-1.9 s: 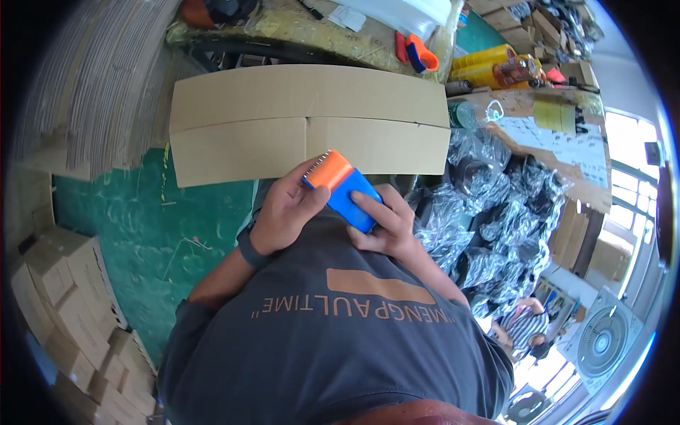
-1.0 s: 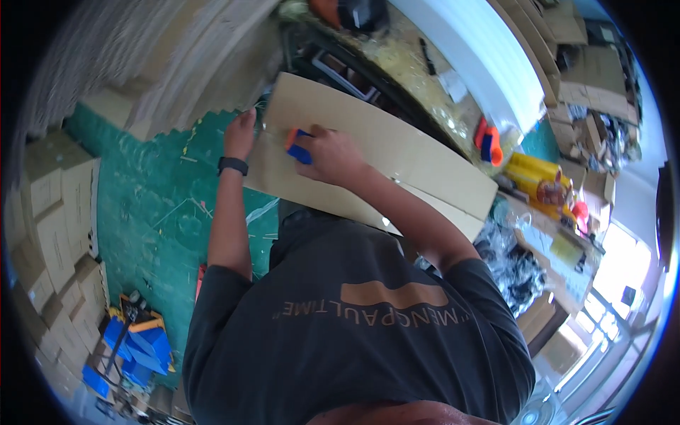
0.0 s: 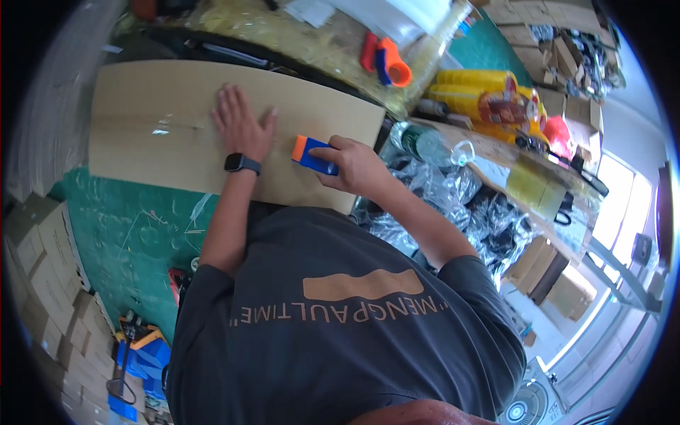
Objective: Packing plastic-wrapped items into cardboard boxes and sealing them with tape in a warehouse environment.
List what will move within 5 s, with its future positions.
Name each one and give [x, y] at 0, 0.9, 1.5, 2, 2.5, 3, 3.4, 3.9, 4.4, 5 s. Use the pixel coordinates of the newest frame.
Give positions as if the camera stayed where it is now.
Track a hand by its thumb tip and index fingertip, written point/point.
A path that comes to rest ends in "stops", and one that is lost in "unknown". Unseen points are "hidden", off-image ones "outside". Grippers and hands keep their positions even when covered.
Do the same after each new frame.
long cardboard box: [228, 133] [228, 133] [228, 133] [228, 133] [228, 133] [228, 133] [238, 122] [145, 208] [223, 93] [283, 114]
orange and blue tape dispenser: [316, 155] [433, 59] stops
orange and blue tape dispenser: [392, 64] [392, 64] [341, 88] [342, 180] [365, 169] [396, 58] stops
used-up tape roll: hidden [399, 74] [317, 89] [314, 182] [619, 59] hidden hidden hidden hidden hidden
left hand: [271, 109]/[237, 85] [240, 111]/[221, 88] [242, 172]/[225, 109] [298, 205]/[330, 189] unknown
right hand: [330, 173]/[323, 152] [416, 71]/[420, 63] [330, 136]/[335, 121] [359, 199]/[352, 172] [379, 182]/[369, 176] [388, 76]/[400, 67] [380, 121]/[396, 124] [473, 307]/[482, 280] [374, 205]/[363, 191] [378, 282]/[386, 290]

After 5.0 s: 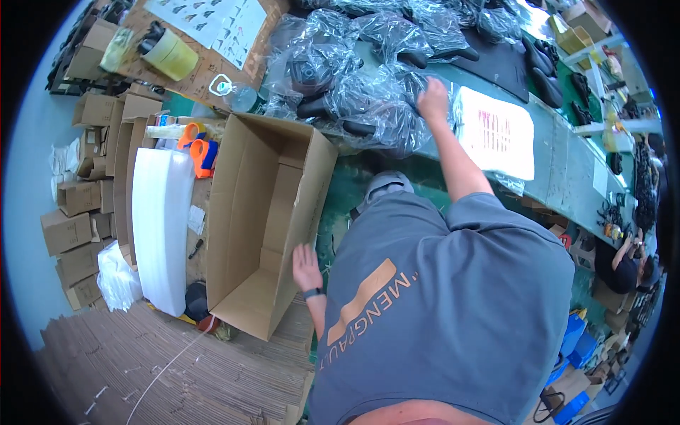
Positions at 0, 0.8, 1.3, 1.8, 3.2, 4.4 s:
plastic-wrapped black bicycle saddle: hidden [389, 116] [267, 193] [281, 281] hidden [280, 270]
plastic-wrapped black bicycle saddle: [409, 96] [432, 96] [318, 111] [285, 263] hidden [284, 238]
plastic-wrapped black bicycle saddle: hidden hidden hidden hidden [329, 62] [270, 229]
plastic-wrapped black bicycle saddle: hidden [393, 44] hidden hidden [396, 57] [295, 174]
left hand: [292, 255]/[295, 244] [377, 145]/[363, 137] [288, 222]/[282, 214] [287, 267]/[292, 266] [337, 71]/[316, 61] [300, 220]/[299, 219]
right hand: [421, 89]/[429, 76] [450, 109]/[457, 97] [343, 128]/[335, 112] [272, 236]/[267, 233] [406, 73]/[424, 53] [306, 126]/[279, 127]

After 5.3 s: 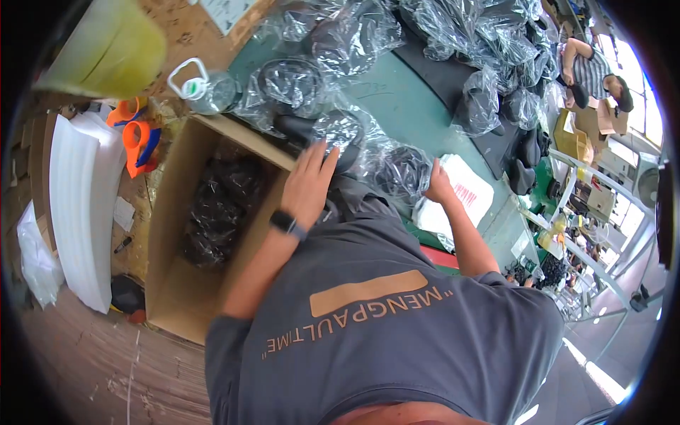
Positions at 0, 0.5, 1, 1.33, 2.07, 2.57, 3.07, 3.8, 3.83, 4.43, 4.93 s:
white foam sheet: hidden hidden hidden [107, 210] [88, 212] [187, 244] [223, 204] stops
plastic-wrapped black bicycle saddle: [333, 135] [338, 124] [236, 183] [242, 146] [220, 163] hidden hidden hidden hidden hidden hidden
plastic-wrapped black bicycle saddle: [404, 172] [396, 158] [384, 142] [386, 171] [383, 161] [377, 101] [281, 191] [217, 265] [219, 267] [219, 249] [203, 258]
plastic-wrapped black bicycle saddle: [478, 103] [478, 103] [478, 103] [478, 103] [478, 103] [478, 103] [475, 104] [335, 125] [302, 147] [212, 242] [203, 241]
left hand: [324, 171]/[336, 149] [318, 140]/[312, 106] [255, 224]/[248, 208] [269, 149]/[255, 160] [76, 209]/[76, 204] [243, 207]/[239, 197] [331, 247]/[342, 193] [215, 310]/[198, 297] [217, 306]/[204, 295] [199, 259]/[197, 252] [209, 247]/[186, 243]
right hand: [425, 189]/[436, 158] [399, 191]/[400, 184] [390, 183]/[411, 148] [390, 203]/[410, 177] [374, 183]/[393, 165] [383, 137]/[403, 117] [469, 133]/[493, 102] [385, 195]/[380, 169] [363, 197]/[359, 173] [237, 244]/[234, 231] [405, 105]/[415, 123]

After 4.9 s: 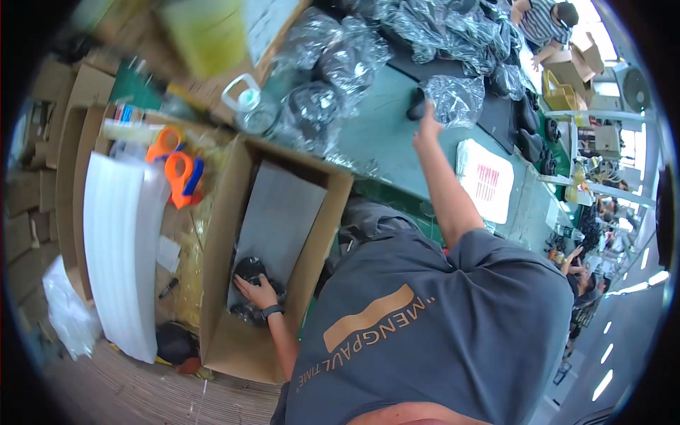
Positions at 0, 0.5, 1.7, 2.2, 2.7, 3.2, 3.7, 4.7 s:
plastic-wrapped black bicycle saddle: [448, 101] [379, 121] [269, 265] [265, 253] [265, 253] [265, 253] hidden hidden
plastic-wrapped black bicycle saddle: [351, 58] [351, 58] [290, 228] [269, 218] [269, 218] [269, 218] hidden hidden
plastic-wrapped black bicycle saddle: [312, 114] [312, 114] [312, 114] [310, 112] [329, 132] [384, 160] [292, 211] hidden
plastic-wrapped black bicycle saddle: [308, 37] [308, 37] [308, 37] [308, 37] [308, 37] [308, 48] [385, 122] [391, 161]
left hand: [262, 279]/[237, 279] [396, 152]/[359, 127] [266, 257]/[264, 251] [281, 272]/[266, 266] [347, 132]/[301, 148] [391, 176]/[372, 142] [288, 241]/[276, 224] [438, 193]/[433, 174]
right hand: [413, 101]/[425, 118] [402, 167]/[398, 146] [307, 211]/[314, 208] [304, 142]/[314, 122] [363, 155]/[355, 141] [295, 64]/[315, 29] [390, 139]/[394, 104] [459, 110]/[460, 103]

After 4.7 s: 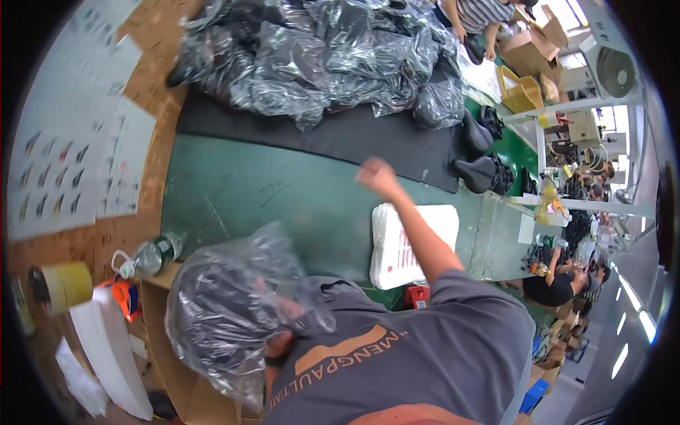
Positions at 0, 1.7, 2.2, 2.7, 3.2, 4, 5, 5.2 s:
plastic-wrapped black bicycle saddle: [239, 305] [213, 373] [215, 365] [213, 371] stops
plastic-wrapped black bicycle saddle: hidden hidden hidden [304, 262] [336, 257] [212, 178] [200, 336] [215, 335]
plastic-wrapped black bicycle saddle: hidden hidden hidden hidden hidden [325, 196] [224, 279] [219, 312]
left hand: [293, 328]/[293, 303] [227, 370]/[226, 370] [221, 366]/[216, 370] [216, 309]/[199, 293] [330, 269]/[309, 241] [246, 204]/[199, 200] [221, 367]/[212, 352] [229, 341]/[230, 334]
right hand: [361, 178]/[367, 165] [208, 342]/[207, 343] [189, 366]/[178, 366] [368, 163]/[394, 174] [323, 143]/[335, 129] [332, 220]/[355, 191] [234, 287]/[220, 271] [206, 298]/[205, 296]

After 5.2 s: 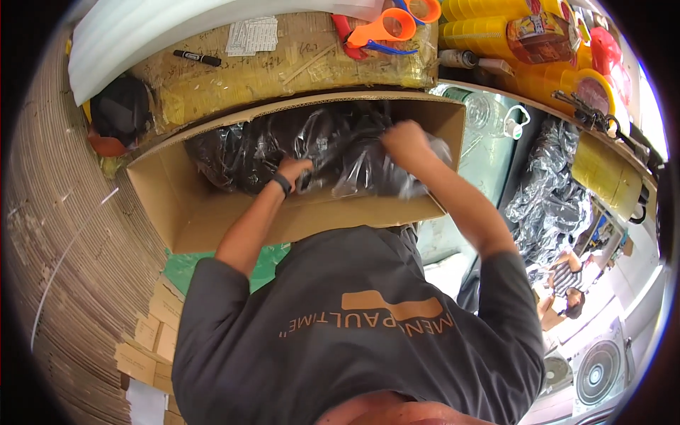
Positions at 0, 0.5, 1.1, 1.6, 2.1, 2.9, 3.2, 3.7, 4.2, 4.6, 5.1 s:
white foam sheet: hidden hidden hidden hidden outside outside outside outside [352, 190] [442, 226] [442, 226]
plastic-wrapped black bicycle saddle: [380, 165] [429, 130] hidden hidden hidden hidden hidden hidden hidden hidden hidden
plastic-wrapped black bicycle saddle: hidden [550, 218] [538, 210] [508, 182] [349, 146] [377, 123] [377, 119] [377, 119] hidden hidden hidden
plastic-wrapped black bicycle saddle: hidden hidden hidden [507, 233] [471, 163] [440, 226] [440, 215] [442, 216] [444, 218] [487, 226] [469, 221]
left hand: [319, 168]/[314, 157] [305, 141]/[297, 138] [506, 209]/[511, 196] [503, 222]/[499, 210] [368, 188]/[363, 172] [412, 141]/[406, 144] outside outside [380, 169]/[380, 161] [468, 243]/[462, 224] [450, 223]/[462, 201]
right hand: [403, 153]/[401, 148] [415, 157]/[413, 140] [527, 195]/[527, 197] [482, 258]/[495, 235] [452, 182]/[484, 188] [417, 243]/[437, 250] [416, 232]/[435, 239] [414, 229]/[430, 240] [422, 231]/[434, 237] [455, 235]/[471, 238] [530, 259]/[530, 271]

